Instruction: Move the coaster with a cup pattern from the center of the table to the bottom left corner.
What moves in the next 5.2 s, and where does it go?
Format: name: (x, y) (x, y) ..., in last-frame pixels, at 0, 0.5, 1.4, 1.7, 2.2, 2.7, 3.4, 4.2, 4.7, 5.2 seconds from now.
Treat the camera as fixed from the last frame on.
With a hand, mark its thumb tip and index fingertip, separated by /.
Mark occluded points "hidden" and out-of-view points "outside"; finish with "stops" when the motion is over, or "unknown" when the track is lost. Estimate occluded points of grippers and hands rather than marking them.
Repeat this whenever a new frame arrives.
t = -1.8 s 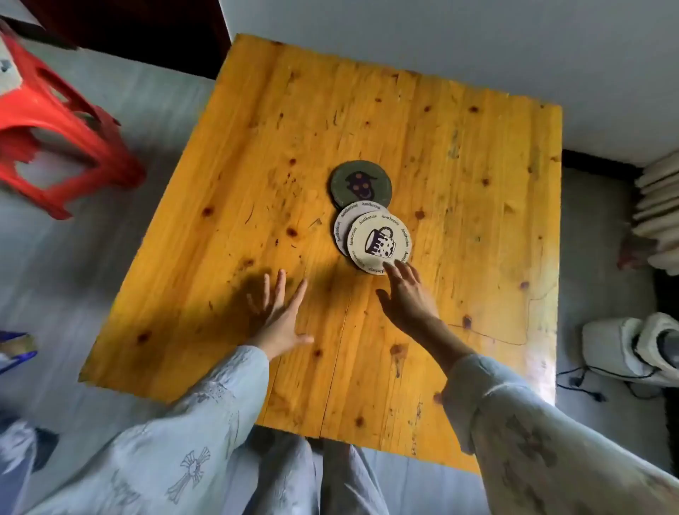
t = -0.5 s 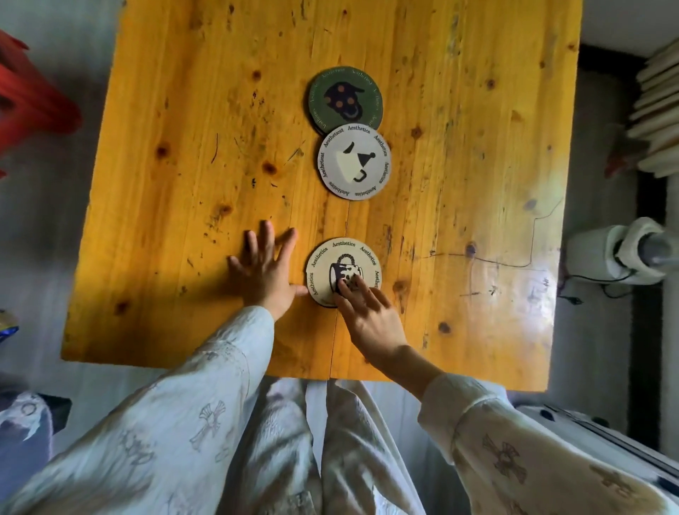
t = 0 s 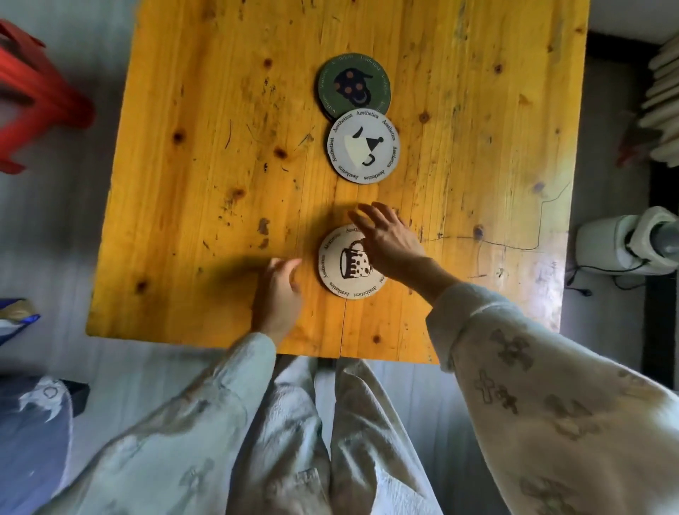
beige coaster with spotted mug: (353, 262) (350, 284) (341, 316) (339, 318) stops
left hand: (289, 277)/(297, 254) (315, 295)/(316, 286) (298, 321)/(313, 294) (298, 320)/(314, 296) (303, 324)/(314, 302) (364, 319)/(375, 303) outside outside outside (582, 202)/(551, 195)
right hand: (365, 239)/(352, 207) (373, 267)/(368, 248) (378, 316)/(374, 306) (375, 320)/(373, 308) (376, 324)/(371, 314) (468, 370)/(455, 359) outside outside outside (630, 113)/(604, 122)

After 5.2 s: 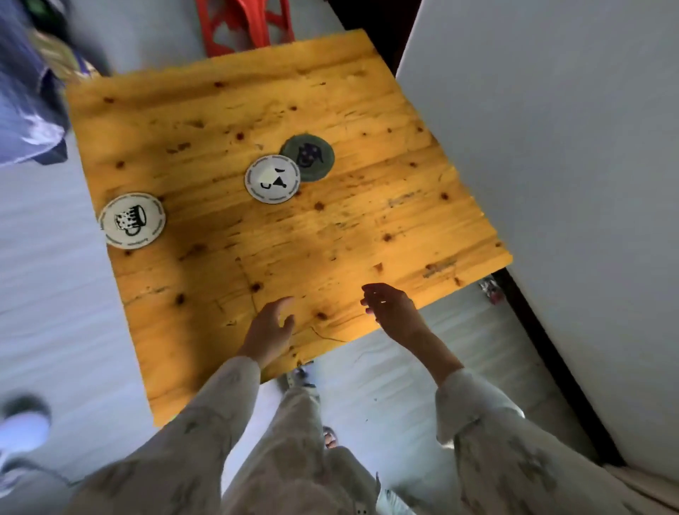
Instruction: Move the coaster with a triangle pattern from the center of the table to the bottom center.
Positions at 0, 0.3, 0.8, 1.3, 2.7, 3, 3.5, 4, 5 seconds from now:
light grey teapot coaster: (273, 178) (273, 178) (271, 178) (284, 198) (337, 285) (338, 282) (340, 285) (344, 299) (346, 307)
left hand: (292, 314)/(294, 298) (278, 279)/(263, 247) (277, 290)/(259, 238) (276, 292)/(257, 239) (314, 291)/(302, 260) (318, 293)/(319, 257) (318, 290)/(313, 255) (323, 310)/(321, 282) (323, 319)/(323, 291)
right hand: (367, 296)/(359, 292) (326, 237)/(323, 231) (289, 186)/(286, 186) (303, 208)/(300, 211) (372, 277)/(365, 287) (369, 285)/(362, 286) (367, 269)/(361, 277) (369, 283)/(366, 292) (372, 290)/(366, 298)

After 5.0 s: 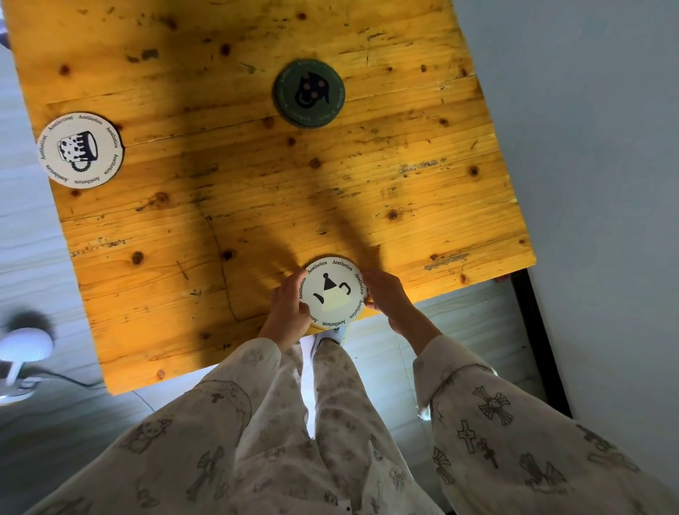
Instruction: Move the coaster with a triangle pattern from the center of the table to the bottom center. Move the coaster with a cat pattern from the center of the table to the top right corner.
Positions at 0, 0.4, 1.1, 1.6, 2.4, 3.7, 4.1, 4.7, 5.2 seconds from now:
green coaster with dotted jug: (310, 93) (310, 93) (309, 94) (310, 95) (367, 111) (437, 88) (447, 86) stops
left hand: (301, 307)/(307, 273) (298, 225)/(297, 196) (305, 195)/(279, 122) (305, 194)/(280, 121) (361, 157)/(346, 113) (417, 105)/(418, 82) (428, 103)/(431, 79) (428, 102)/(434, 78) (370, 145)/(363, 124)
right hand: (364, 281)/(356, 288) (366, 211)/(364, 208) (310, 123)/(307, 96) (331, 124)/(322, 114) (402, 146)/(406, 120) (435, 157)/(443, 134) (436, 156)/(444, 133) (436, 157)/(442, 134) (427, 157)/(438, 131)

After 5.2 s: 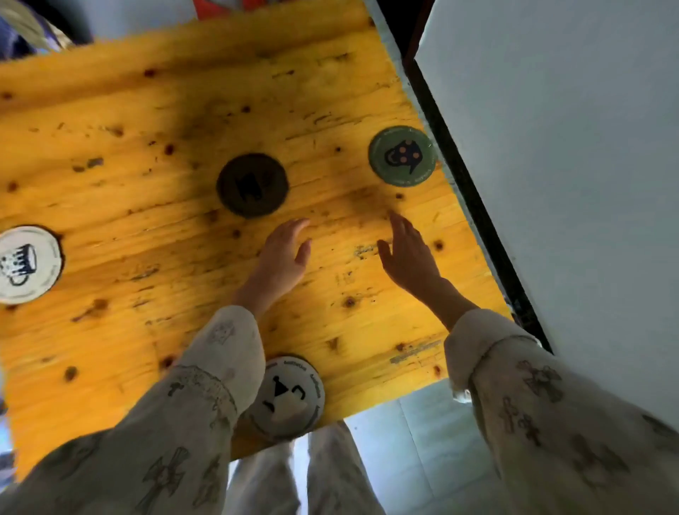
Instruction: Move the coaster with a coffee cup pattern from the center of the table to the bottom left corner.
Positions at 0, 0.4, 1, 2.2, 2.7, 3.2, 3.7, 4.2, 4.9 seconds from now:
brown coffee cup coaster: (253, 185) (253, 185) (253, 185) (253, 185) (253, 185) (253, 185) (253, 185) (252, 186) (252, 200)
left hand: (308, 240)/(302, 216) (121, 381)/(119, 346) outside outside outside outside outside (214, 64)/(271, 72) (223, 82)/(276, 74)
right hand: (378, 242)/(389, 211) (206, 351)/(203, 309) outside outside outside outside outside (224, 121)/(238, 146) (258, 162)/(278, 185)

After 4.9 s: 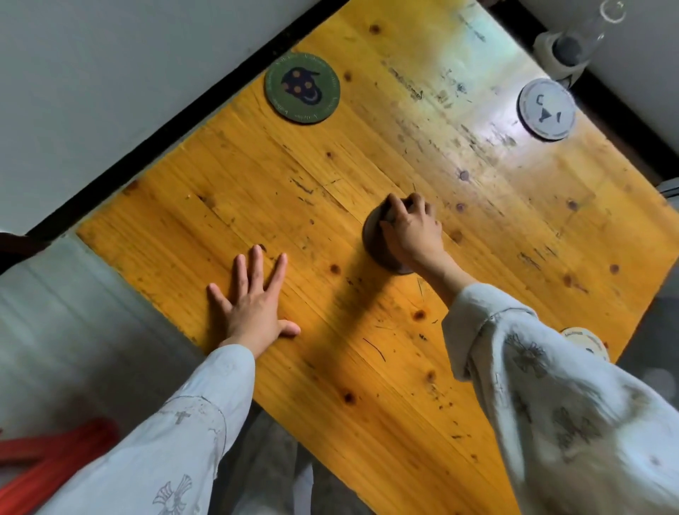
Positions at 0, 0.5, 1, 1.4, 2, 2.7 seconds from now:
brown coffee cup coaster: (397, 236) (350, 330) (336, 341) (303, 344) (282, 350) (280, 352)
left hand: (301, 323)/(281, 250) (300, 320)/(283, 259) (281, 354)/(295, 324) (260, 330)/(280, 308) (244, 332)/(259, 305) (268, 337)/(275, 302)
right hand: (385, 221)/(393, 194) (346, 321)/(347, 287) (365, 344)/(367, 328) (327, 371)/(339, 357) (314, 376)/(316, 369) (333, 357)/(338, 351)

